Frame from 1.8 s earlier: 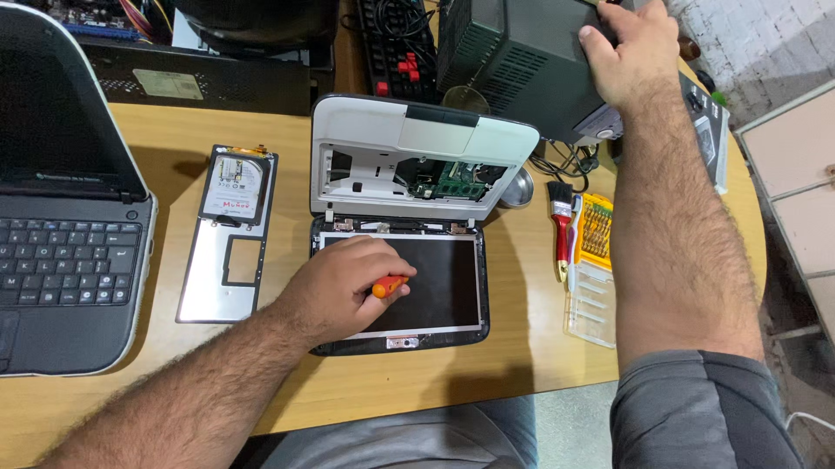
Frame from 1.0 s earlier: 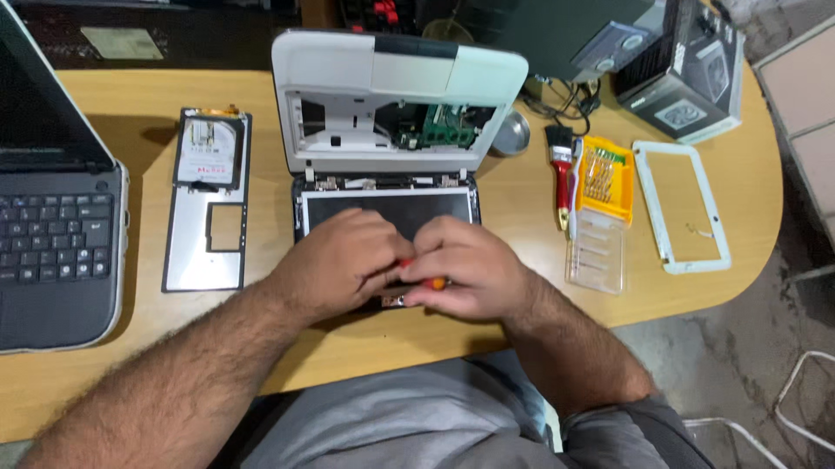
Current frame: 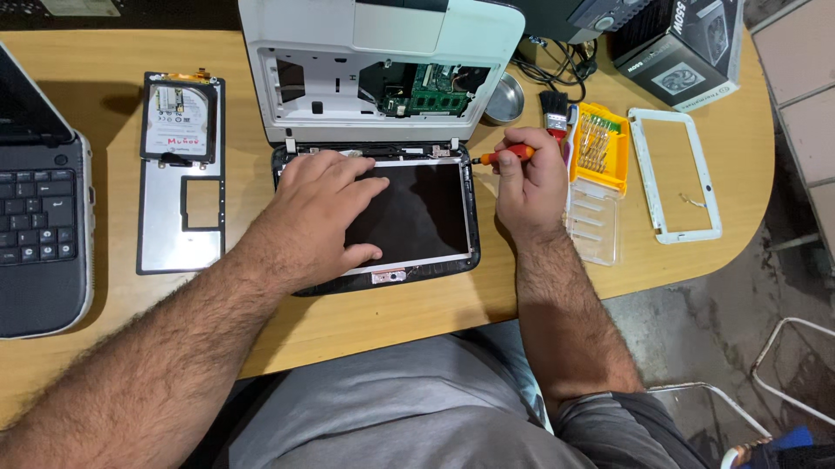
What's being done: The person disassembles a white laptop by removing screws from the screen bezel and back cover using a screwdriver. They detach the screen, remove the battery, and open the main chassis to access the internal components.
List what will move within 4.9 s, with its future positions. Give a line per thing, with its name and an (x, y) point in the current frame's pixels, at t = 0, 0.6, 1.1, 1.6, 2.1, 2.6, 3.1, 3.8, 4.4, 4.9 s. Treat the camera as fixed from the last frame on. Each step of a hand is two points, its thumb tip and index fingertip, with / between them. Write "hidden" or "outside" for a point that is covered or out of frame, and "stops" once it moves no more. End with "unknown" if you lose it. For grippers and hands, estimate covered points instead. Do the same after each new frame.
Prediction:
orange and red screwdriver: (506, 155) (505, 157) (497, 154) (494, 152) (508, 150) (497, 152) (487, 157) (494, 148) stops
left hand: (374, 256)/(379, 187) (375, 253)/(379, 188) (376, 254)/(380, 188) (373, 257)/(380, 184) (383, 247)/(384, 178) (489, 172)/(500, 144) (490, 172)/(485, 150) (492, 164)/(499, 138) (489, 171)/(485, 143) (489, 167)/(487, 143)
right hand: (508, 149)/(510, 133) (503, 152)/(507, 134) (498, 151)/(510, 113) (508, 149)/(495, 137) (516, 147)/(516, 126) (515, 148)/(513, 135) (503, 153)/(500, 138) (556, 90)/(565, 68) unknown

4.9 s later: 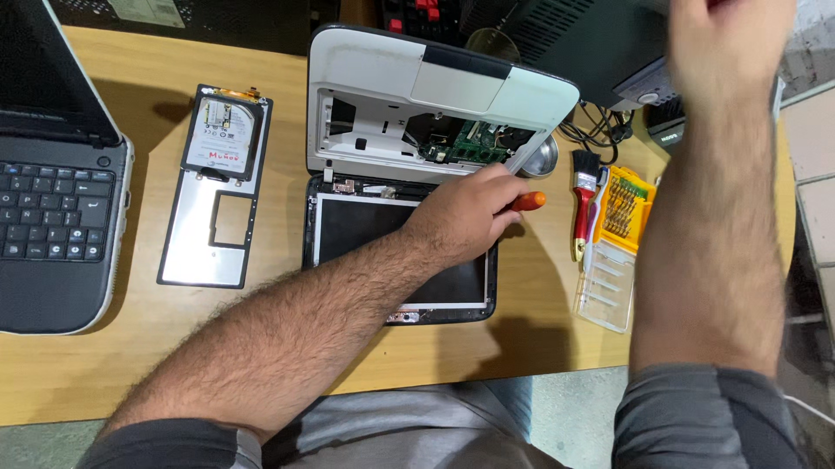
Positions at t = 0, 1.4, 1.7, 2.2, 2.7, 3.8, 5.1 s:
orange and red screwdriver: (523, 202) (537, 203) (543, 204) (607, 270) (719, 287) hidden (672, 264)
left hand: (522, 219)/(524, 195) (485, 214)/(487, 199) (496, 225)/(487, 205) (528, 252)/(520, 250) (538, 313)/(526, 305) (548, 324)/(541, 318) (410, 243)/(412, 229)
right hand: outside (552, 202)/(546, 186) (561, 202)/(556, 188) (571, 269)/(584, 249) (702, 292)/(703, 270) (583, 307)/(587, 299) (654, 254)/(648, 253)

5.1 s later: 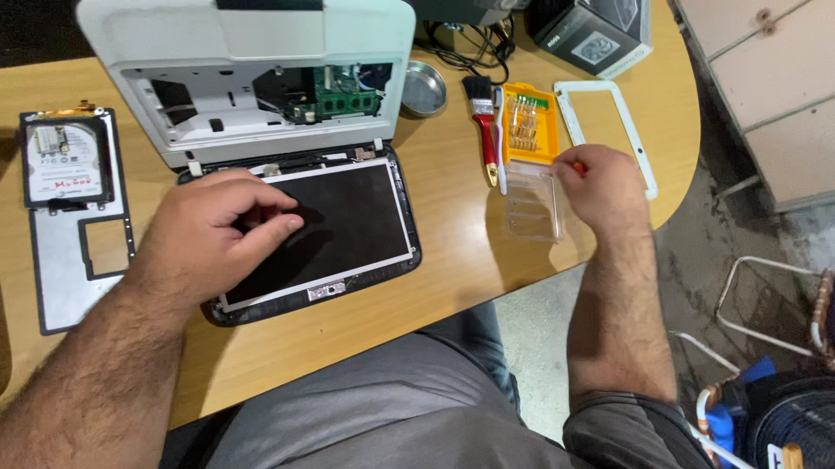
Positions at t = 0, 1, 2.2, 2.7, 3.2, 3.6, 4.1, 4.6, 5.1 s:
orange and red screwdriver: (578, 168) outside outside outside outside stops
left hand: (297, 222)/(296, 208) (303, 233)/(299, 227) stops
right hand: (559, 164)/(556, 165) outside outside outside outside outside outside outside outside

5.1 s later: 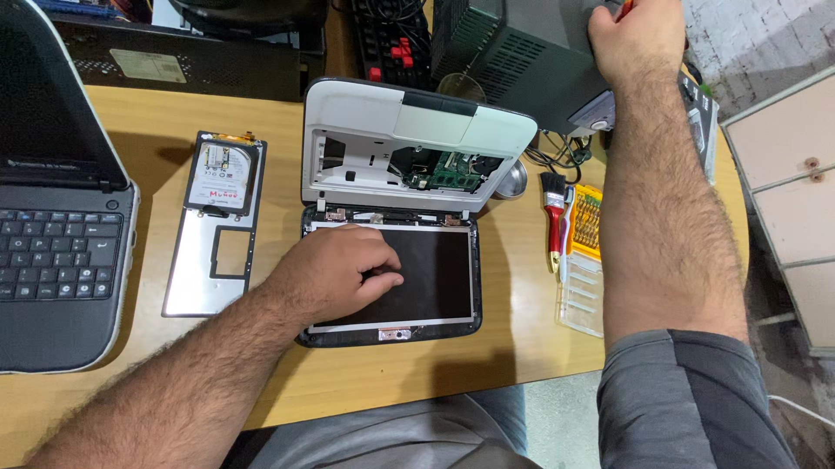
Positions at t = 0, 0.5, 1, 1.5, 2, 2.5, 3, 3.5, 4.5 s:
orange and red screwdriver: (625, 8) (623, 8) (624, 6) (655, 71) (364, 305) (340, 211) (335, 216) (317, 223) (315, 213)
left hand: (396, 280)/(393, 273) (396, 280)/(394, 273) (396, 280)/(394, 273) (370, 259)/(369, 254) (304, 238)/(306, 228) (296, 229)/(297, 221) (297, 227)/(302, 219) (308, 229)/(311, 219) (325, 221)/(324, 200)
right hand: (604, 11)/(620, 16) (601, 16)/(623, 33) (602, 14)/(621, 16) (639, 68)/(638, 44) (367, 307)/(353, 290) (335, 211)/(331, 189) (331, 216)/(328, 196) (325, 214)/(307, 196) (316, 215)/(297, 205)

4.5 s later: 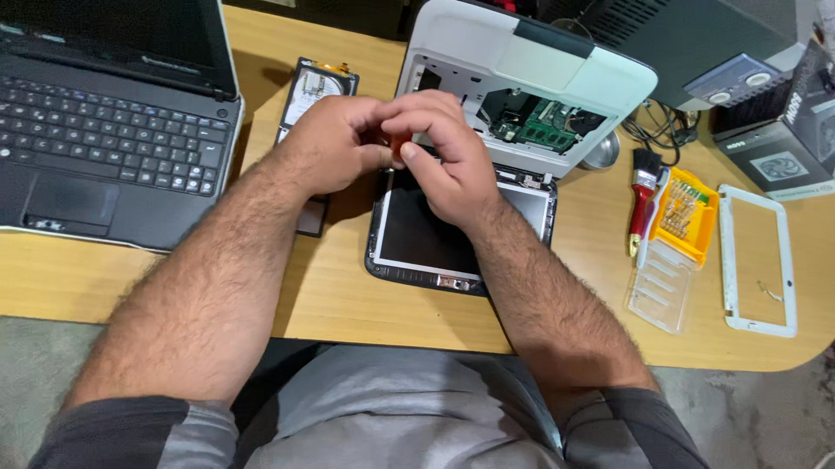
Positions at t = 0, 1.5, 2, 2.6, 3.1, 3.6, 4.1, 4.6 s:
orange and red screwdriver: (397, 143) (402, 141) (405, 144) (407, 145) (408, 145) (410, 145) (416, 142) (458, 134)
left hand: (401, 158)/(403, 137) (407, 158)/(409, 142) (398, 164)/(400, 150) (401, 159)/(403, 145) (402, 158)/(412, 145) (379, 162)/(389, 134) (384, 169)/(390, 152) (392, 159)/(386, 152)
right hand: (401, 139)/(384, 127) (409, 139)/(393, 122) (412, 143)/(395, 124) (395, 154)/(393, 119) (418, 148)/(399, 123) (404, 146)/(404, 115) (422, 141)/(416, 108) (452, 135)/(438, 113)

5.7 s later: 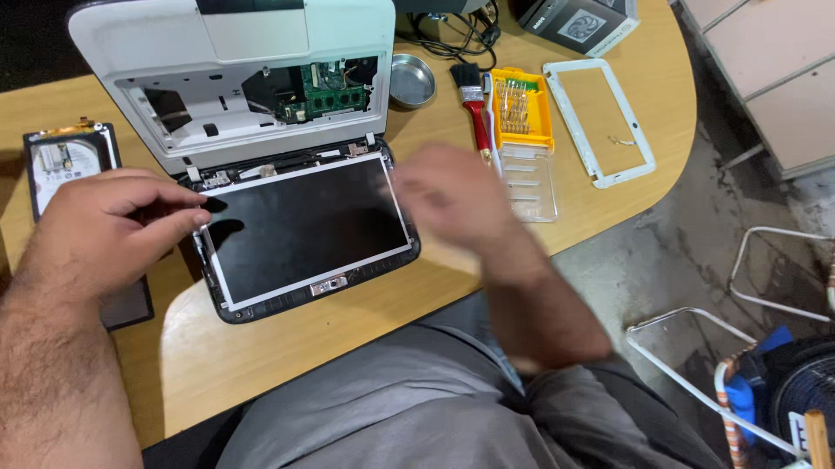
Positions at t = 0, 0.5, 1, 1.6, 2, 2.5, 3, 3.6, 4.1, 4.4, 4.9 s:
orange and red screwdriver: hidden (567, 169) (554, 159) (479, 161) (204, 289) (200, 302) (202, 304) (198, 310) (182, 324) hidden hidden
left hand: (203, 215)/(205, 202) (208, 211)/(206, 199) (205, 210)/(205, 198) (194, 224)/(198, 207) (208, 237)/(197, 212) (208, 233)/(200, 215) (205, 230)/(199, 213) (204, 234)/(198, 215) (209, 230)/(204, 212) (201, 234)/(201, 215) (204, 307)/(219, 300)
right hand: (394, 184)/(386, 184) (546, 167)/(546, 167) (537, 161)/(537, 160) (483, 169)/(470, 146) (196, 296)/(169, 274) (213, 303)/(198, 291) (216, 303)/(205, 293) (221, 303)/(198, 307) (209, 321)/(188, 326) (213, 309)/(196, 325) (209, 296)/(190, 311)

